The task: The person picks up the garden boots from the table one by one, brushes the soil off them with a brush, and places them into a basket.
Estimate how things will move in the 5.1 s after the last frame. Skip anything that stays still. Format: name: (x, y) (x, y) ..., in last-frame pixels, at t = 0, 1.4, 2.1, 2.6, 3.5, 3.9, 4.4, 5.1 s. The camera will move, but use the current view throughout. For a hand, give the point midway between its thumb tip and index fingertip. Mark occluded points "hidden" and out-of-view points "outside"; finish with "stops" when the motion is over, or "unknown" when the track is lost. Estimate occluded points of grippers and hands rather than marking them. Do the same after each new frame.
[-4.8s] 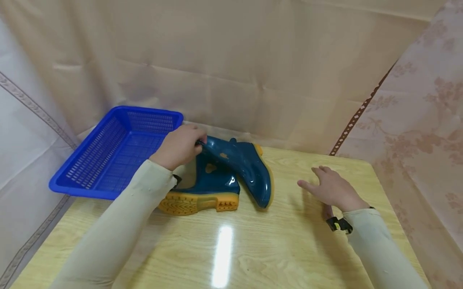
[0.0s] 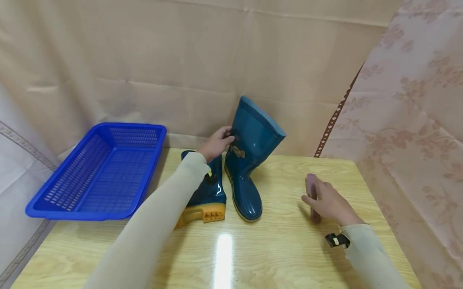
teal rubber boot with yellow sole: (248, 154) (250, 147) (240, 155) (241, 157) (232, 149) stops
pink scrub brush: (313, 197) (309, 187) (275, 166) (259, 157) (248, 157) (250, 157) (244, 161) (243, 161)
left hand: (234, 131) (230, 136) (221, 150) (221, 153) (212, 145) (216, 146) (214, 142) (213, 143)
right hand: (307, 190) (314, 201) (277, 177) (260, 168) (253, 164) (258, 164) (253, 166) (253, 166)

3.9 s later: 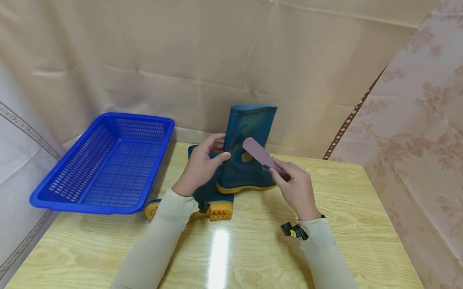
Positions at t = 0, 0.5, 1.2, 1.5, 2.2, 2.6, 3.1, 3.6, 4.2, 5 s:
pink scrub brush: (263, 157) (257, 161) (256, 161) (258, 161) (260, 162) (261, 160) (259, 161) stops
left hand: (229, 144) (228, 140) (227, 141) (226, 140) (226, 140) (230, 137) (225, 136) (222, 136) (227, 143) (225, 144)

